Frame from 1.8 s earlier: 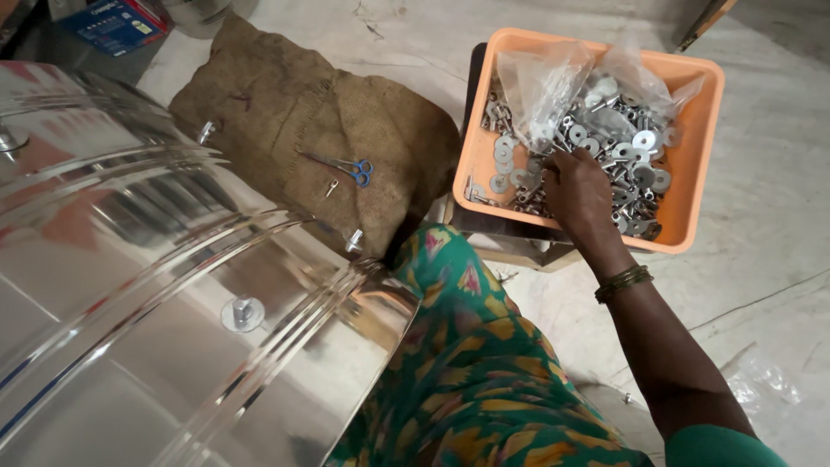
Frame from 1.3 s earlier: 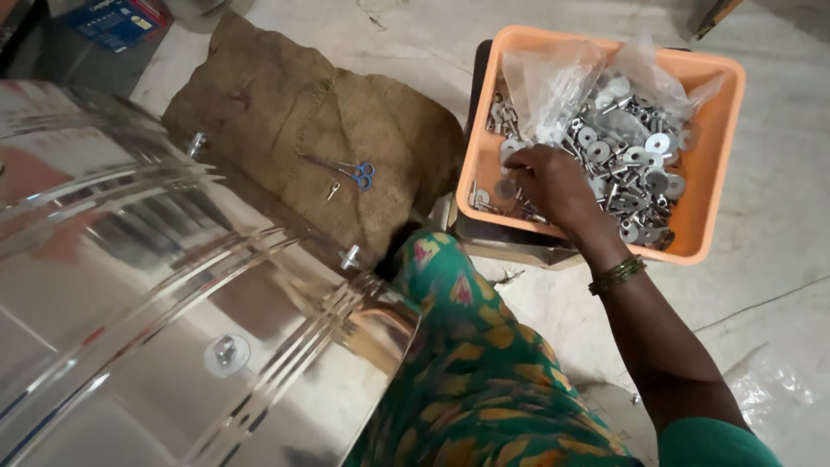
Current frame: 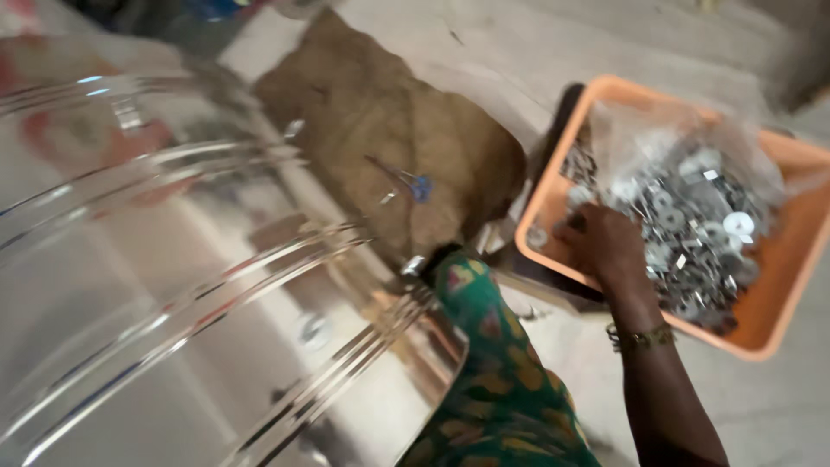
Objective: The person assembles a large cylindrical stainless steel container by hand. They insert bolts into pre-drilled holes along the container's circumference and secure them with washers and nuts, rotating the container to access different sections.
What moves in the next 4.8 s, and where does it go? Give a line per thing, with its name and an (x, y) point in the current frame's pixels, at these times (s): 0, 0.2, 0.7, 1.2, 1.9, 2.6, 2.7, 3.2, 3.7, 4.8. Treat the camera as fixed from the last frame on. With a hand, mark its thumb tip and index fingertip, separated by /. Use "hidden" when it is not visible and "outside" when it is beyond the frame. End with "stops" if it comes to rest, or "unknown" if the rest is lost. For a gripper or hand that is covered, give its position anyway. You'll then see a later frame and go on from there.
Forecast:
large stainless steel cylindrical container: (182, 259) (139, 289) outside outside outside outside outside outside outside outside
small steel fastener: (565, 228) (560, 221) (546, 251) hidden hidden hidden hidden hidden hidden hidden
left hand: (81, 321)/(56, 316) (56, 444)/(23, 443) outside outside outside outside outside outside outside outside
right hand: (555, 230)/(570, 227) (553, 223)/(565, 225) (556, 246)/(554, 230) (344, 441)/(334, 377) (305, 430)/(288, 375) (301, 430)/(281, 378) (301, 431)/(281, 378) (299, 426)/(279, 375) (299, 422)/(278, 372) (303, 410)/(280, 366)

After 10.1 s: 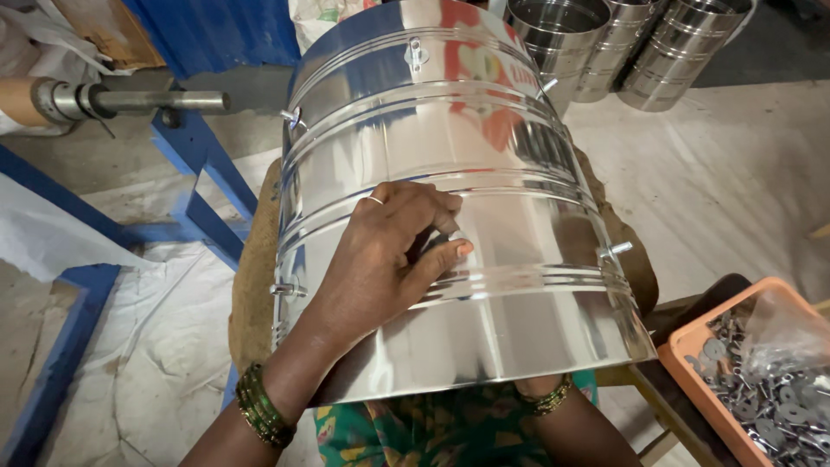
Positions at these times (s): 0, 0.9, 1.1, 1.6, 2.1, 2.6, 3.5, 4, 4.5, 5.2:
large stainless steel cylindrical container: (438, 201) (440, 212) (437, 214) (440, 218) (467, 251) (464, 228) (435, 208) (424, 202) (418, 205) (420, 216)
left hand: (464, 256)/(443, 232) (508, 252)/(520, 213) (561, 214)/(561, 183) (630, 186)/(599, 133) (396, 92)/(365, 61) (223, 222)/(242, 249) (254, 269)/(251, 271) (249, 291)/(249, 291) (248, 283)/(246, 278) (252, 277)/(249, 265)
right hand: (477, 309)/(481, 276) (412, 424)/(408, 349) outside/(381, 365) (434, 414)/(433, 393) (587, 407)/(590, 320) (642, 341)/(632, 306) (589, 214)/(596, 170) (597, 216)/(589, 182) (619, 189)/(612, 178) (593, 187)/(607, 194)

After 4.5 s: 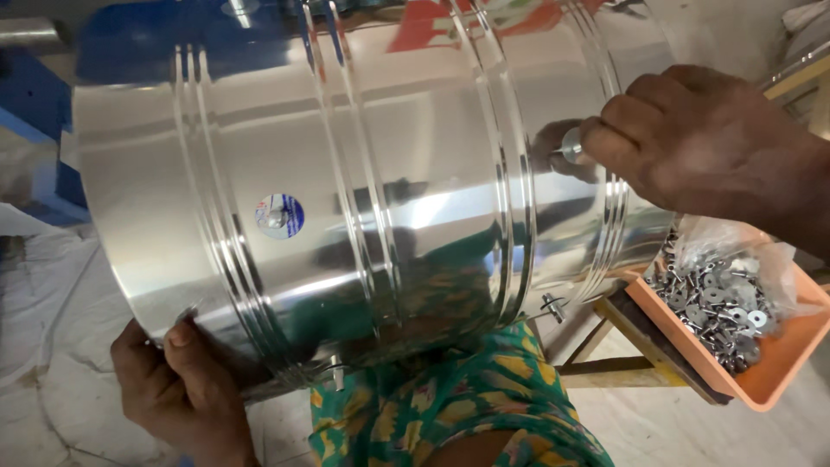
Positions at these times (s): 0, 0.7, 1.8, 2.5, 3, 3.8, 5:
large stainless steel cylindrical container: (376, 182) (385, 200) (387, 178) (405, 175) (410, 178) (423, 166) (414, 158)
left hand: (169, 327)/(166, 315) (172, 324)/(165, 303) (173, 334)/(163, 310) (192, 327)/(177, 303) (260, 390)/(267, 374) (231, 387)/(241, 378) (197, 292)/(212, 293)
right hand: (621, 142)/(613, 129) (581, 138)/(592, 142) (633, 134)/(612, 119) (581, 112)/(615, 133) (722, 173)/(695, 168) (690, 215)/(640, 232) (617, 148)/(598, 119)

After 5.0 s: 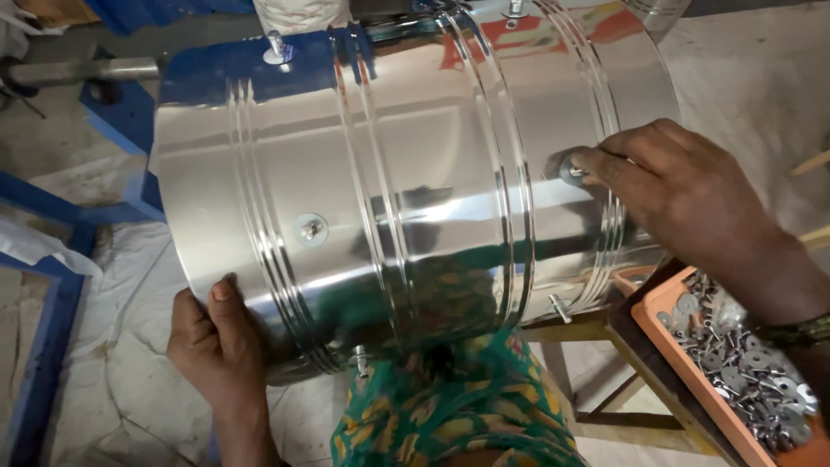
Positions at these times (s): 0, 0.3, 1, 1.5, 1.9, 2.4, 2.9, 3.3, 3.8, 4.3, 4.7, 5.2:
large stainless steel cylindrical container: (415, 182) (417, 181) (405, 186) (412, 198) (412, 204) (410, 201) (410, 204) (415, 205) (414, 203) (418, 204) (407, 205) (393, 188)
left hand: (216, 282)/(230, 285) (222, 274)/(234, 280) (215, 273)/(227, 275) (221, 272)/(234, 288) (205, 270)/(213, 275) (195, 257)/(202, 292) (195, 255)/(203, 281) (193, 260)/(205, 292) (196, 260)/(207, 284) (196, 262)/(206, 290) (198, 258)/(205, 280) (189, 251)/(206, 263)
right hand: (601, 185)/(580, 157) (607, 170)/(610, 164) (569, 153)/(599, 164) (573, 155)/(586, 182) (547, 370)/(550, 366) (503, 322)/(513, 307) (525, 310)/(525, 307) (507, 317)/(510, 323) (525, 312)/(523, 313) (504, 311)/(506, 311) (519, 318)/(519, 320) (658, 300)/(652, 291)

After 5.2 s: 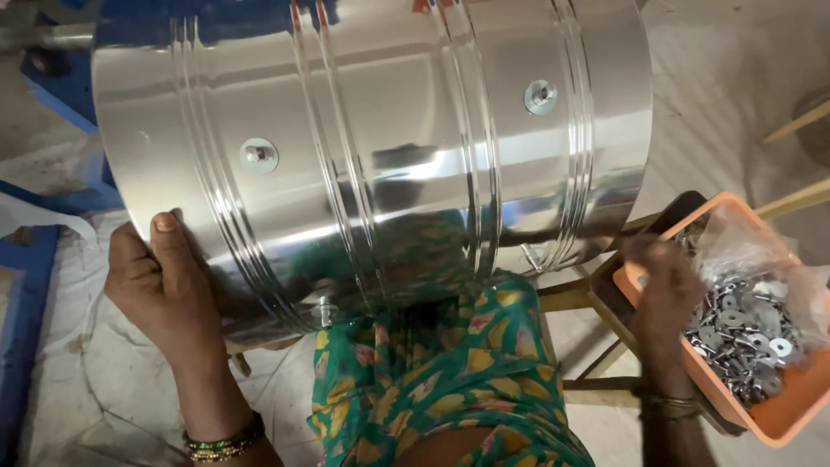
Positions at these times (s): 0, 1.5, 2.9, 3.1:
left hand: (163, 214)/(182, 229) (237, 333)/(257, 339) (213, 329)/(230, 318) (220, 334)/(236, 327)
right hand: (644, 261)/(638, 253) (613, 219)/(604, 213) (555, 219)/(583, 231) (558, 214)/(571, 250)

